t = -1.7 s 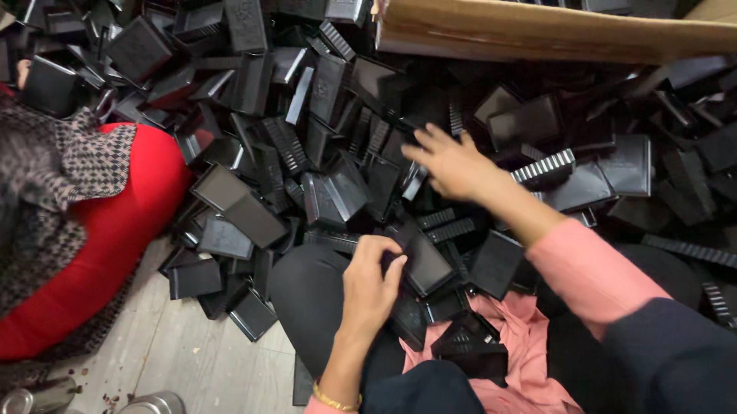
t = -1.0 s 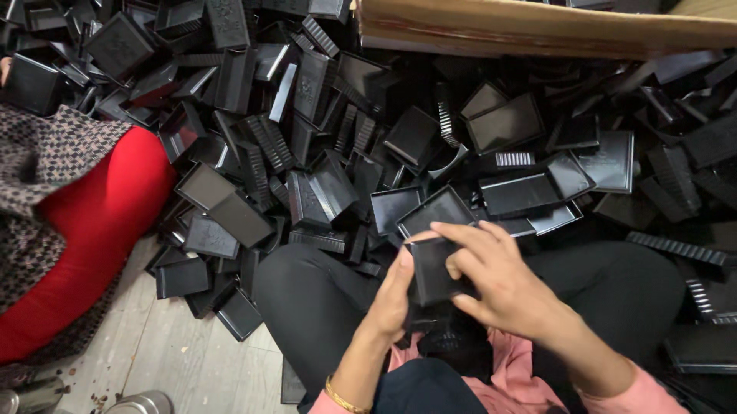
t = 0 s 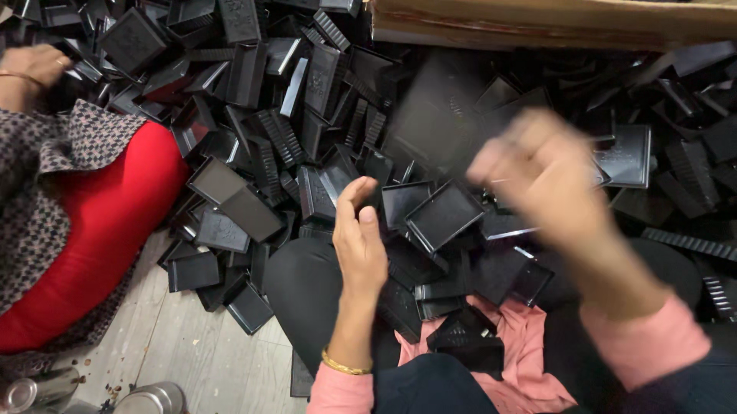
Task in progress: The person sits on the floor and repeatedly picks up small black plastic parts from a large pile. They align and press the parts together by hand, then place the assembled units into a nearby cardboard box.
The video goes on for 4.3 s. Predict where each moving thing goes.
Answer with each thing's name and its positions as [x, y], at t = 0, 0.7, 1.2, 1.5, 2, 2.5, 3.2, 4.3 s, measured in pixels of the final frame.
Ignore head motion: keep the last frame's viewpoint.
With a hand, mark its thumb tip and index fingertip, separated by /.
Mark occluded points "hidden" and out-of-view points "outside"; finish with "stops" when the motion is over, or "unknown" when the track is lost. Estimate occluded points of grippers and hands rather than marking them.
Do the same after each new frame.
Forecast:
black plastic tray half: hidden hidden [371, 210] [350, 218] [338, 211] [311, 230] [305, 208] hidden
left hand: [366, 209]/[366, 190] [382, 211]/[366, 187] [371, 211]/[361, 187] [334, 218]/[324, 202] [305, 201]/[327, 193] [286, 214]/[302, 178] [302, 174]/[340, 182] [444, 282]/[462, 312]
right hand: [473, 149]/[494, 158] [541, 73]/[580, 30] [501, 199]/[502, 188] [516, 200]/[515, 184] [460, 133]/[450, 85] [470, 262]/[465, 259] outside [412, 180]/[426, 124]

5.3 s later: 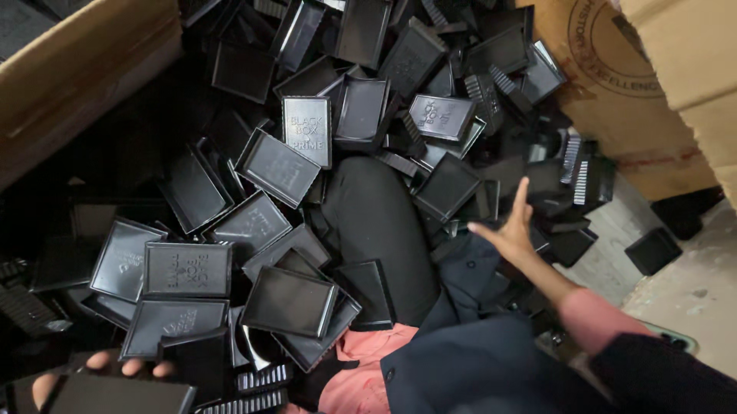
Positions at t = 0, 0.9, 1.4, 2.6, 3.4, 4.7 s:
black plastic tray half: [121, 397] [186, 358] [209, 361] [306, 357] hidden hidden
black ribbed plastic lid: hidden hidden [286, 146] [317, 327] hidden hidden
black ribbed plastic case: hidden hidden hidden hidden [305, 210] [283, 356]
left hand: [45, 363]/[101, 343] [95, 401]/[141, 309] outside/[156, 309] [230, 351]/[260, 337] [289, 269]/[210, 223] [202, 380]/[240, 329]
right hand: [469, 225]/[532, 176] [397, 107]/[389, 28] [331, 180]/[271, 138] [337, 370]/[312, 323] [313, 242]/[275, 173] [323, 360]/[294, 319]

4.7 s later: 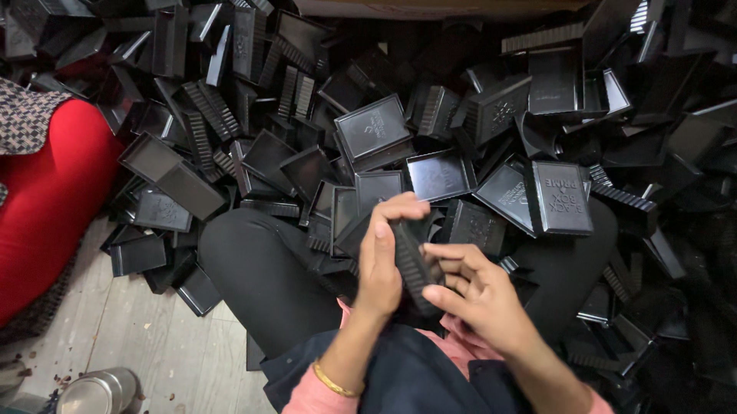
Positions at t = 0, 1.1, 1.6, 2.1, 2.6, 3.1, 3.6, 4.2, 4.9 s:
black plastic tray half: hidden [348, 223] [384, 241] [392, 264] hidden hidden hidden hidden hidden
black ribbed plastic lid: hidden [464, 166] [403, 237] [405, 251] hidden hidden hidden hidden hidden
black plastic tray half: hidden hidden hidden hidden [354, 222] [279, 210] [299, 209] [356, 263] [332, 213]
black ribbed plastic lid: hidden hidden hidden hidden hidden [368, 204] [391, 199] [367, 257] [340, 206]
left hand: [380, 223]/[414, 217] [314, 212]/[315, 179] [345, 212]/[377, 187] [378, 211]/[366, 219] [335, 255]/[324, 228] [281, 240]/[256, 210] [291, 234]/[293, 195] [328, 247]/[335, 198] [278, 225]/[292, 218]
right hand: [427, 294]/[425, 249] [456, 198]/[474, 155] [406, 280]/[423, 220] [415, 280]/[403, 265] [550, 49]/[497, 48] [363, 247]/[368, 211] [379, 231]/[396, 183] [387, 280]/[372, 228] [371, 227]/[375, 197]

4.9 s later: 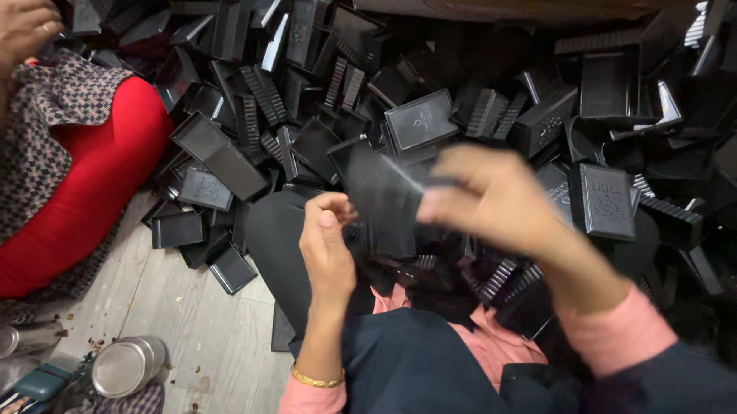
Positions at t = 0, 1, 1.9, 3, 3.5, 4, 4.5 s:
black plastic tray half: hidden [406, 240] [424, 252] [421, 275] hidden hidden hidden
black ribbed plastic lid: hidden [429, 235] [470, 233] [433, 265] hidden hidden hidden
black plastic tray half: hidden [351, 161] [351, 161] [351, 161] [351, 161] [326, 184] [334, 216]
black embossed plastic lid: [421, 121] [421, 121] [421, 121] [421, 121] [421, 121] [421, 121] [400, 141]
black plastic tray half: hidden hidden hidden hidden [382, 199] [409, 182] hidden
left hand: [331, 207]/[340, 202] [398, 227]/[416, 200] [385, 217]/[424, 200] [404, 220]/[405, 230] [343, 172]/[318, 156] [311, 173]/[303, 176] [281, 204]/[311, 170]
right hand: [425, 214]/[430, 185] [413, 262]/[427, 230] [489, 231]/[503, 208] [446, 289]/[442, 261] [520, 77]/[507, 72] [445, 178]/[442, 165] [418, 165]/[405, 126]

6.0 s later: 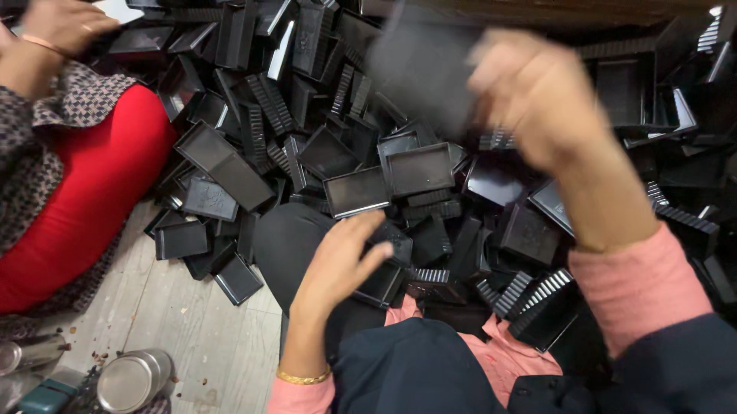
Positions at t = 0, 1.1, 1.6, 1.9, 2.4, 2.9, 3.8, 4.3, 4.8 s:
black ribbed plastic case: [419, 170] [393, 223] [388, 244] [375, 229] hidden hidden hidden hidden hidden
black plastic tray half: [357, 191] [357, 191] [357, 191] [357, 191] [359, 183] [373, 230] [377, 248] hidden hidden
black ribbed plastic lid: hidden [405, 164] [405, 164] [405, 164] [405, 160] [390, 222] [383, 241] hidden hidden
black ribbed plastic lid: hidden [329, 157] [329, 157] [329, 157] [329, 157] [329, 157] [329, 157] [323, 149] [339, 181]
left hand: [384, 246]/[376, 216] [346, 209]/[367, 191] [333, 206]/[358, 221] [318, 201]/[345, 208] [344, 169]/[337, 158] [360, 203]/[365, 181] [321, 200]/[355, 217] [349, 143]/[343, 133] [312, 185]/[292, 155]
right hand: [490, 46]/[477, 47] [397, 269]/[412, 213] [402, 276]/[402, 242] [399, 255]/[406, 228] [417, 172]/[428, 149] [391, 263]/[402, 217] [398, 278]/[410, 247] [497, 65]/[483, 42] [435, 154]/[445, 145]

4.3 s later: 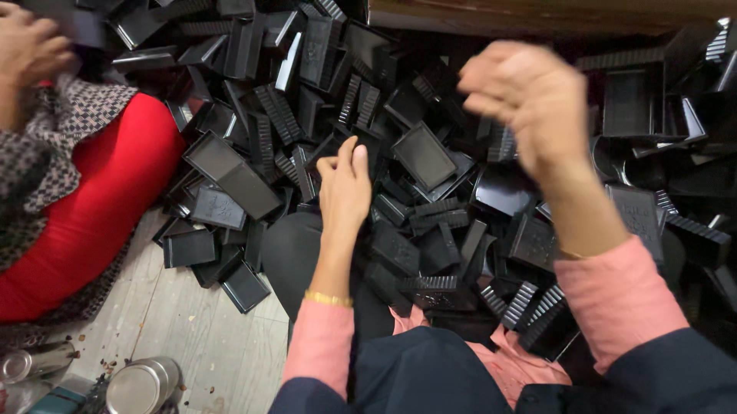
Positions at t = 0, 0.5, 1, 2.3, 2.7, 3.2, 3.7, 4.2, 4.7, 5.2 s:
black ribbed plastic lid: [330, 159] [347, 192] [382, 218] hidden hidden hidden hidden hidden hidden hidden
black plastic tray half: [425, 156] [428, 153] [402, 212] hidden hidden hidden hidden hidden hidden hidden
black ribbed plastic lid: hidden hidden hidden hidden [354, 209] [386, 228] [463, 252] [463, 272] [456, 313] [527, 128]
black plastic tray half: hidden hidden hidden hidden [405, 146] [515, 215] [468, 244] [477, 271] [460, 324] [531, 136]
left hand: [357, 153]/[351, 142] [320, 196]/[300, 166] [341, 189]/[370, 161] [398, 180]/[390, 175] [372, 213]/[338, 183] [348, 213]/[360, 178] [459, 239]/[470, 212] [461, 249]/[480, 224] [438, 260]/[432, 263] [371, 250]/[376, 239]
right hand: [507, 78]/[493, 55] [442, 163]/[452, 154] [391, 245]/[417, 186] [425, 104]/[394, 72] [442, 162]/[395, 128] [501, 256]/[506, 166] [459, 263]/[466, 217] [467, 281]/[474, 232] [465, 333]/[444, 309] [554, 179]/[532, 168]

